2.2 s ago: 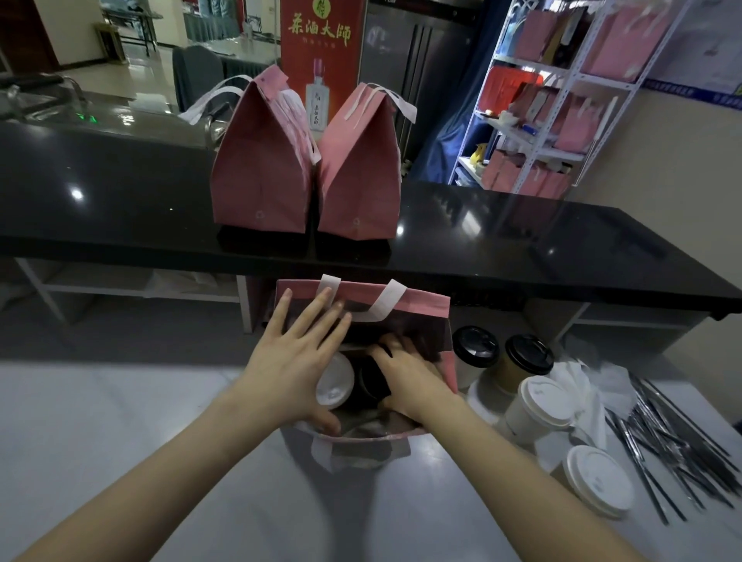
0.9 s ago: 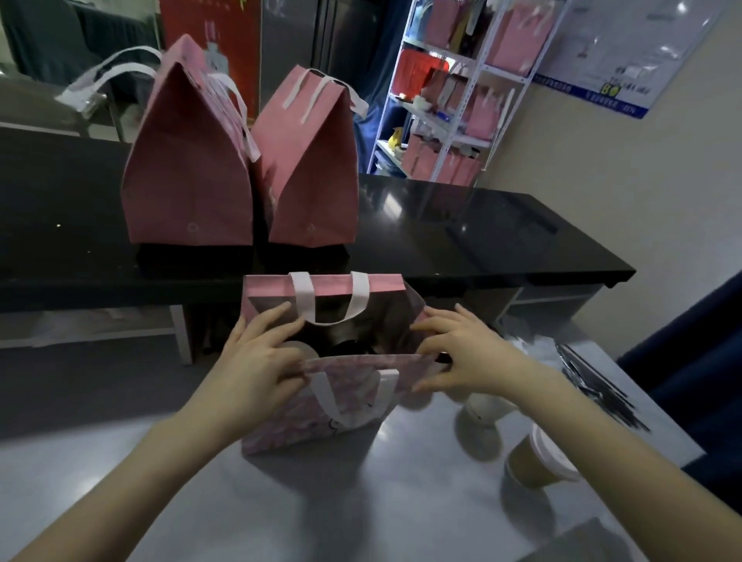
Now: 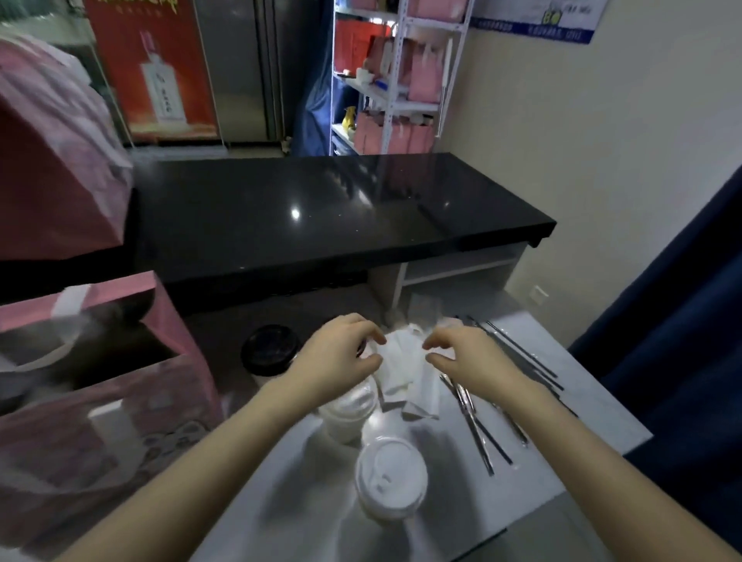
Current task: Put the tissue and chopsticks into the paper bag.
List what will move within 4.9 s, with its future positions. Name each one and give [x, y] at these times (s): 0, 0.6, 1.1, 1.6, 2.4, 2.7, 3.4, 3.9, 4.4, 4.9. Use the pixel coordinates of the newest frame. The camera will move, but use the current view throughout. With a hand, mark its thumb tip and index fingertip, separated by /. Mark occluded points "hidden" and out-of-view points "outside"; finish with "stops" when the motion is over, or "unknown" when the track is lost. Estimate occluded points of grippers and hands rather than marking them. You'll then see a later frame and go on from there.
white tissue: [400, 357] [409, 364] [423, 350] [368, 310] [30, 337] [48, 379] [28, 386] stops
left hand: [378, 355]/[384, 341] [400, 356]/[400, 343] [407, 345]/[405, 337] [356, 315]/[354, 281] outside [12, 397]/[23, 351] [293, 299]/[298, 283] [479, 364]/[483, 351] [469, 372]/[473, 349] [474, 351]/[474, 331]
right hand: [428, 354]/[423, 347] [430, 368]/[410, 346] [446, 353]/[444, 347] [384, 283]/[389, 284] [30, 322]/[41, 311] [93, 358]/[73, 349] [332, 300]/[327, 294] [498, 368]/[503, 357] [500, 380]/[504, 376] [539, 373]/[539, 371]

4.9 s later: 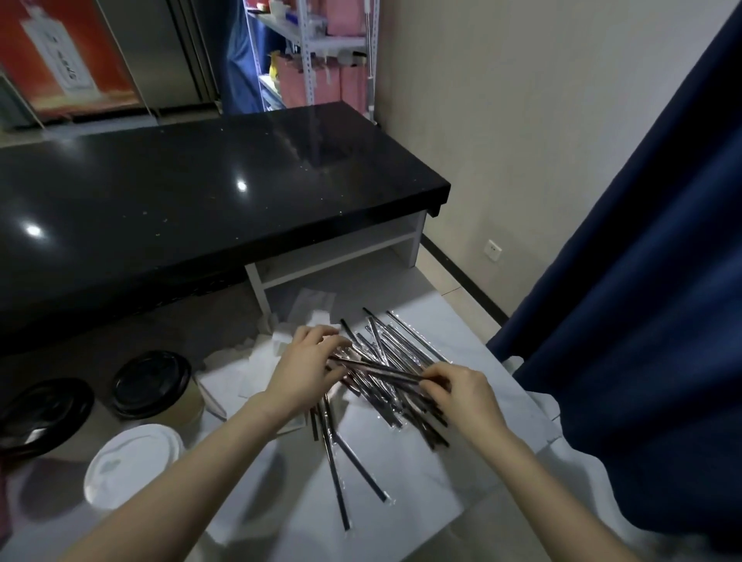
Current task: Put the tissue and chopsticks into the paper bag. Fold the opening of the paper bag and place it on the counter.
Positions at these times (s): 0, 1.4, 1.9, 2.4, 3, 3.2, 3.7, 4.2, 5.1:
wrapped black chopsticks: [377, 370] outside outside hidden hidden hidden hidden hidden hidden
left hand: [346, 364]/[349, 337] outside outside outside outside outside outside outside outside
right hand: [420, 383]/[419, 382] outside outside outside outside outside outside outside outside

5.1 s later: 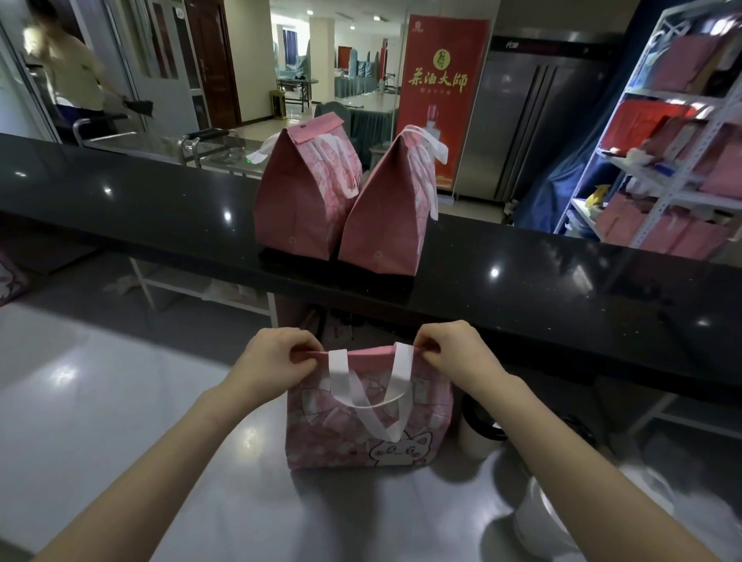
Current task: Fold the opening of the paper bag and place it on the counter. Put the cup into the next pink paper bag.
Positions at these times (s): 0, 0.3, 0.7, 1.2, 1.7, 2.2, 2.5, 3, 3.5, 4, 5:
pink paper bag with cat print: [369, 406] [368, 410] [366, 410] [363, 409] [248, 433] [262, 451] [261, 447] [190, 418] [60, 261] [165, 181] [221, 176]
left hand: [311, 359]/[324, 355] [364, 356]/[364, 338] [356, 351]/[358, 349] [298, 365]/[298, 360] [164, 421]/[159, 427] [221, 470]/[237, 455] [250, 532]/[217, 479] [167, 514]/[152, 438] [18, 335]/outside [130, 221]/[127, 176] [68, 222]/[67, 205]
right hand: [426, 347]/[413, 346] [377, 349]/[374, 337] [383, 350]/[376, 351] [432, 357]/[416, 350] [300, 360]/[296, 315] [302, 441]/[310, 392] [316, 530]/[303, 462] [219, 502]/[221, 411] [84, 348]/[81, 259] [177, 236]/[187, 171] [90, 203]/[85, 176]

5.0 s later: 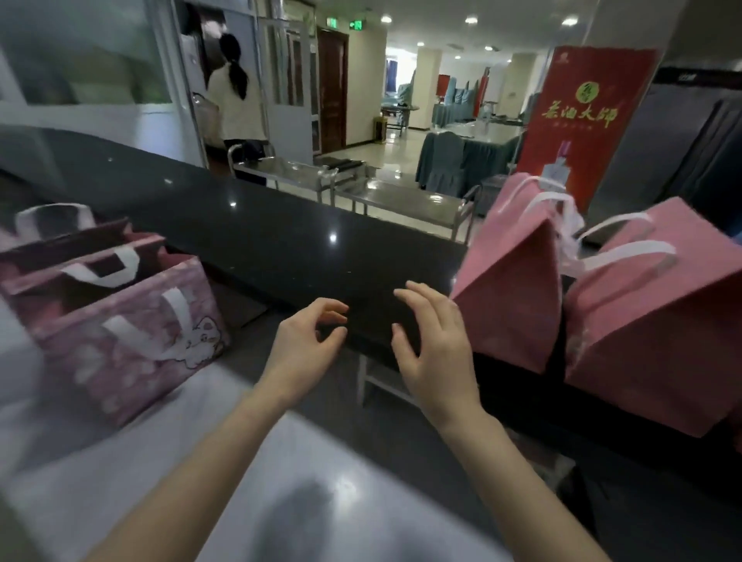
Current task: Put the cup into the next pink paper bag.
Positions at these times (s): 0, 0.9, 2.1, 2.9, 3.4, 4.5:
pink paper bag with cat print: [133, 336] [138, 326] outside outside outside outside
left hand: [344, 331]/[349, 311] [68, 322]/[76, 321] outside outside outside outside
right hand: [398, 326]/[401, 290] [158, 302]/[151, 294] outside outside outside unknown

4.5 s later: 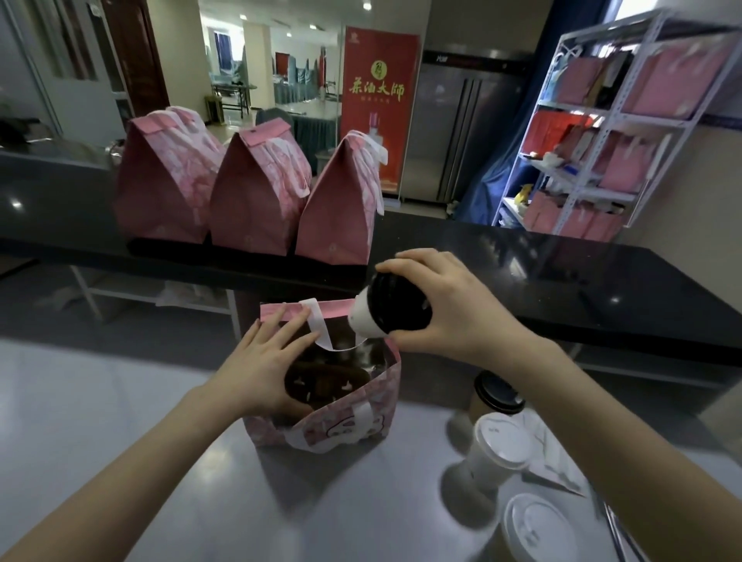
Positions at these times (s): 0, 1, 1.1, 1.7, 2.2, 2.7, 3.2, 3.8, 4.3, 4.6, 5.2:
pink paper bag with cat print: [328, 380] [321, 393] [324, 393] [315, 382] [314, 373] [308, 366] [310, 373] [320, 379] [330, 384] [330, 394] [324, 399]
white cup with black lid: [388, 306] [299, 389] [297, 390] [281, 389] [287, 374] [286, 372] [308, 374] stops
white cup with white lid: [499, 450] [499, 450] [499, 450] [499, 450] [499, 450] [499, 450] [499, 450] [489, 448] [467, 387] [372, 342] [343, 384]
left hand: [318, 409]/[319, 323] [290, 425]/[289, 358] [285, 425]/[300, 347] [276, 428]/[272, 334] [278, 408]/[277, 342] [282, 388]/[286, 334] [295, 353]/[309, 305] [333, 404]/[344, 312] [336, 399]/[334, 331] [342, 422]/[326, 329] [337, 450]/[319, 338]
right hand: [392, 337]/[381, 264] [305, 415]/[292, 350] [300, 414]/[292, 350] [291, 407]/[282, 355] [293, 392]/[289, 342] [287, 386]/[286, 343] [303, 363]/[298, 330] [477, 454]/[494, 413] [469, 407]/[464, 343] [380, 369]/[365, 298] [356, 410]/[333, 356]

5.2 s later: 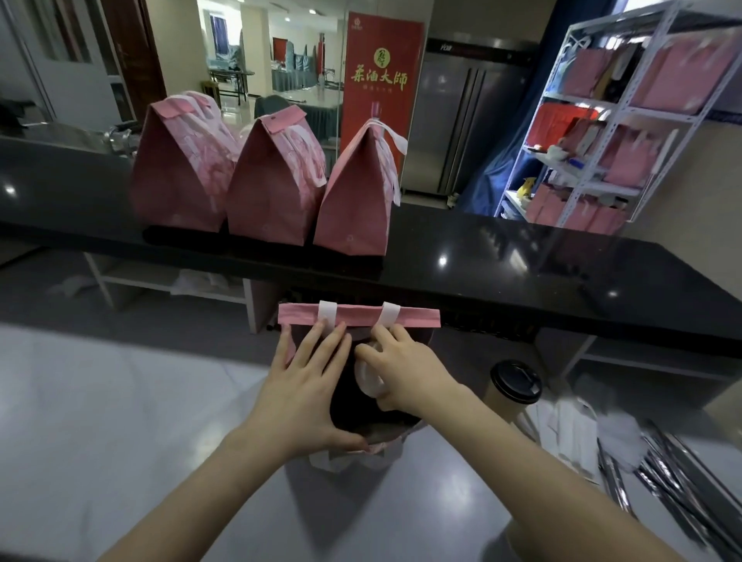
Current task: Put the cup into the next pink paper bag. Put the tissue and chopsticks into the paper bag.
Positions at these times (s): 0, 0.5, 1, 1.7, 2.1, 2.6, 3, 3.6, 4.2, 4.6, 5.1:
pink paper bag with cat print: [354, 388] [361, 381] [361, 390] [356, 392] [358, 391] [371, 393] [366, 383] [315, 372] stops
white cup with white lid: [371, 373] [377, 372] [374, 376] [362, 375] [350, 375] [356, 353] [356, 353] hidden hidden hidden hidden
white tissue: [574, 431] [574, 431] [574, 431] [574, 431] [574, 431] [574, 431] [574, 431] [574, 431] [580, 429] [595, 420] [637, 450]
left hand: [369, 438]/[347, 328] [348, 445]/[353, 328] [337, 421]/[365, 324] [340, 399]/[353, 313] [337, 400]/[358, 314] [338, 345]/[351, 307] [350, 322]/[355, 303] [585, 417]/[585, 403] [572, 426]/[571, 405] [583, 424]/[587, 396] [586, 421]/[572, 393]
right hand: [381, 398]/[358, 346] [383, 391]/[369, 344] [379, 397]/[369, 348] [370, 395]/[360, 354] [355, 396]/[346, 355] [432, 360]/[428, 336] [434, 325]/[426, 310] [617, 429]/[609, 418] [576, 436]/[584, 423] [586, 429]/[588, 418] [641, 449]/[643, 438]

